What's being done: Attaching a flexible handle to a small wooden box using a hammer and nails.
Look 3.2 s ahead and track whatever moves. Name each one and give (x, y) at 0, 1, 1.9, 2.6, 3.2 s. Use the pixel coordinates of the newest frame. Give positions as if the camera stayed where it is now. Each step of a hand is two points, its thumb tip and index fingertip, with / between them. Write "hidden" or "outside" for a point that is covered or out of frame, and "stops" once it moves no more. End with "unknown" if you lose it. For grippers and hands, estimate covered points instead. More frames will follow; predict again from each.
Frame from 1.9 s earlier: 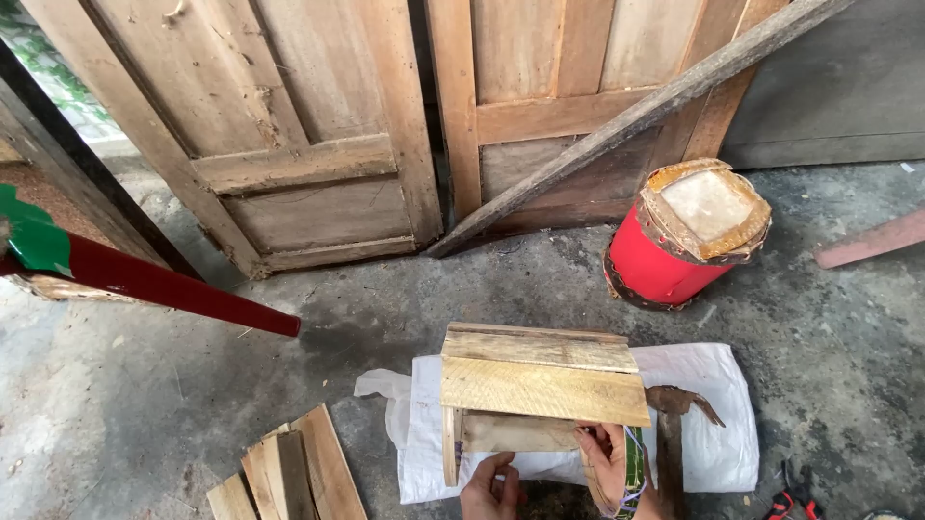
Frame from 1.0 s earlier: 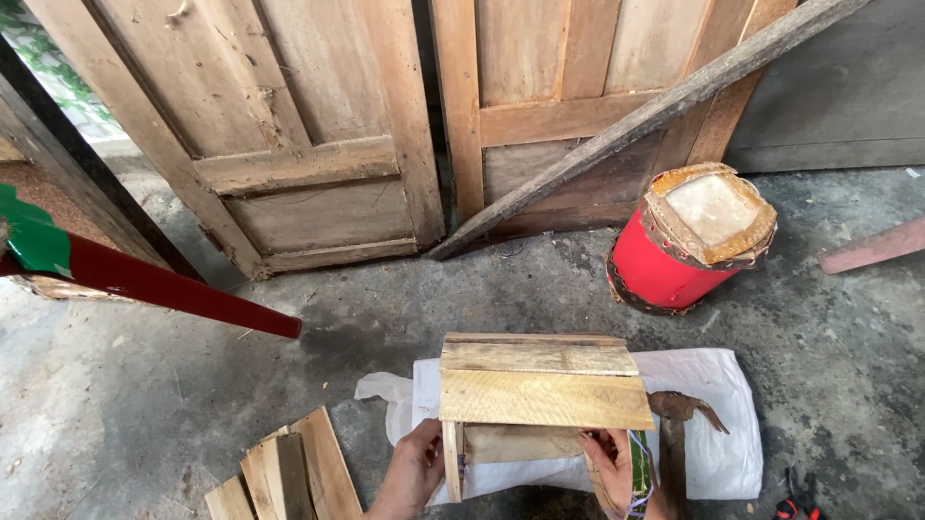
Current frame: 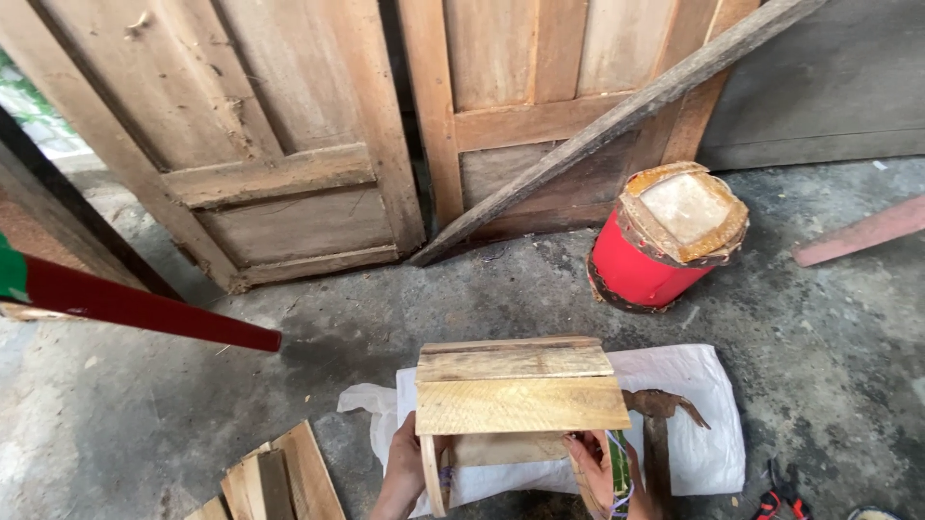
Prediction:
left hand: (446, 432)/(442, 417) (444, 434)/(447, 438) (550, 499)/(547, 472) (572, 462)/(560, 424) (577, 482)/(556, 422)

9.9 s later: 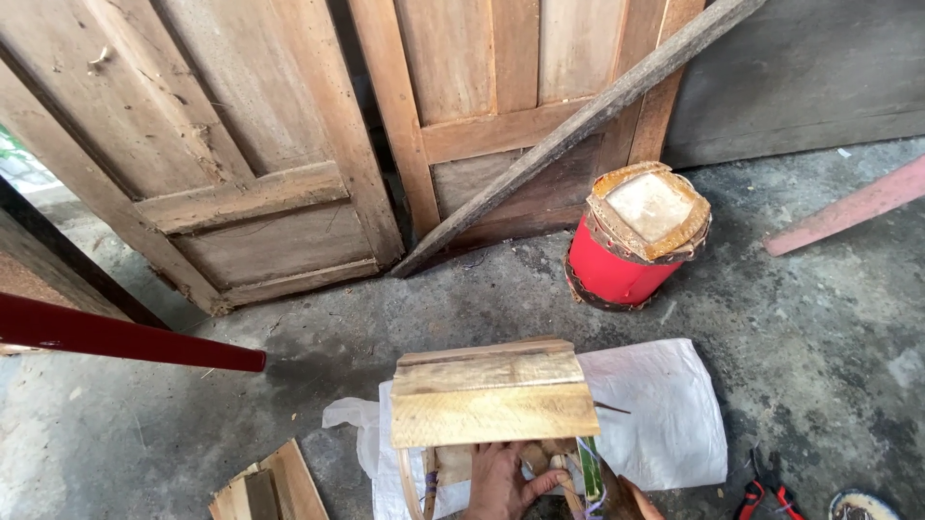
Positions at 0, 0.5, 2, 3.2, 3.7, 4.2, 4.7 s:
curved wooden slat box with bamboo hoops: (493, 413) (493, 413) (499, 414) (513, 405) (522, 410) (519, 408) (508, 398)
rusty claw hammer with wooden handle: (604, 469) (605, 466) (662, 492) (661, 482) stops
left hand: (568, 481)/(546, 430) (567, 473)/(539, 419) (569, 475)/(534, 420) (423, 503)/(416, 491) (448, 465)/(435, 446) (441, 469)/(438, 434) (442, 433)/(439, 436)
right hand: (584, 502)/(595, 464) (605, 503)/(609, 456) (634, 472)/(628, 466) (563, 466)/(551, 442) (565, 472)/(556, 448) (561, 463)/(555, 451) (555, 470)/(551, 454)

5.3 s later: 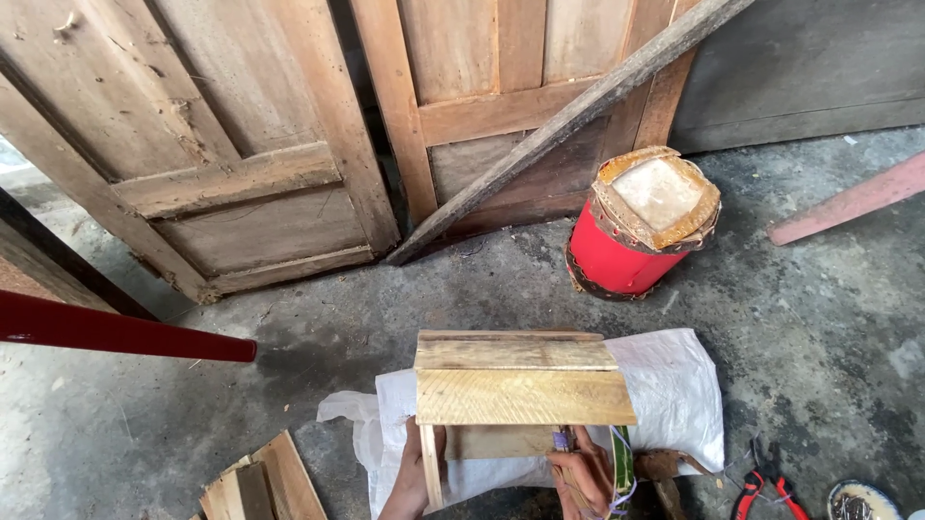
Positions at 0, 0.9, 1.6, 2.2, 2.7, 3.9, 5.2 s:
left hand: (439, 425)/(436, 419) (440, 424)/(431, 402) (433, 438)/(427, 441) (434, 440)/(436, 436) (434, 458)/(432, 442) (431, 460)/(433, 449) (527, 514)/(527, 511)

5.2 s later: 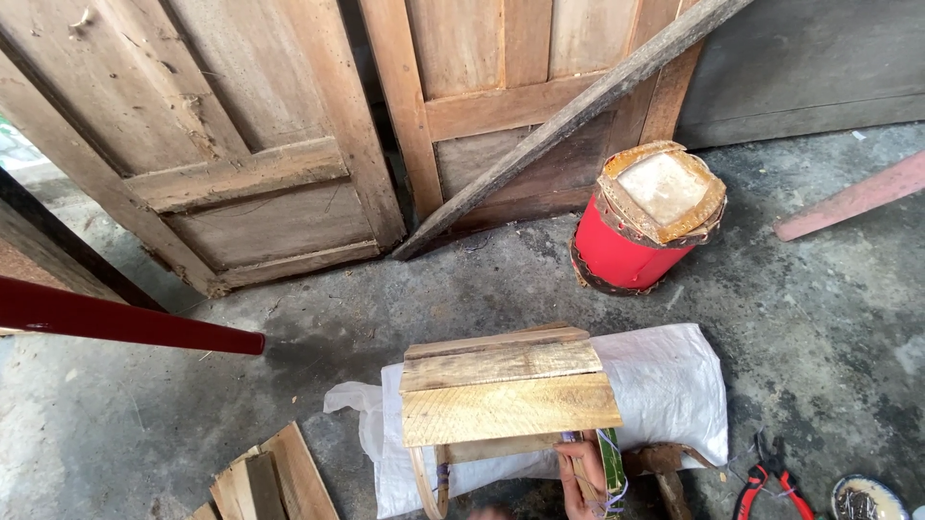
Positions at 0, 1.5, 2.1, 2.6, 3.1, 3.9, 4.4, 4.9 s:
curved wooden slat box with bamboo hoops: (507, 404) (504, 406) (496, 398) (503, 379) (508, 371) (513, 384) stops
left hand: (528, 508)/(528, 505) (540, 470)/(553, 438) (543, 457)/(554, 425) (546, 447)/(552, 403) (560, 456)/(558, 407) (557, 455)/(552, 415) (560, 450)/(562, 458) (556, 445)/(562, 444)
right hand: (560, 464)/(557, 461) (577, 447)/(579, 443) (564, 436)/(566, 426) (562, 427)/(575, 421) (560, 425)/(571, 424) (564, 431)/(566, 425) (561, 428)/(567, 426) (559, 429)/(561, 432)

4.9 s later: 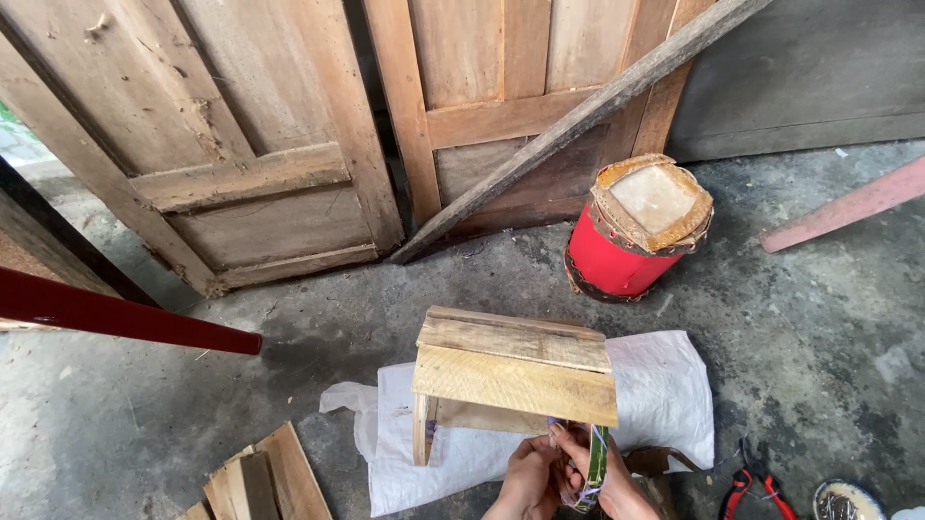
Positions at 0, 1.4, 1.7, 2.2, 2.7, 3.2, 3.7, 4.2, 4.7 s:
curved wooden slat box with bamboo hoops: (515, 386) (522, 384) (526, 389) (525, 395) (515, 390) (525, 383) (537, 387) stops
rusty claw hammer with wooden handle: (655, 480) (655, 480) (655, 480) (655, 480) (611, 470) (577, 452) (576, 448) (589, 450) (589, 449)
right hand: (553, 428)/(555, 431) (553, 432)/(555, 434) (603, 468)/(617, 447) unknown

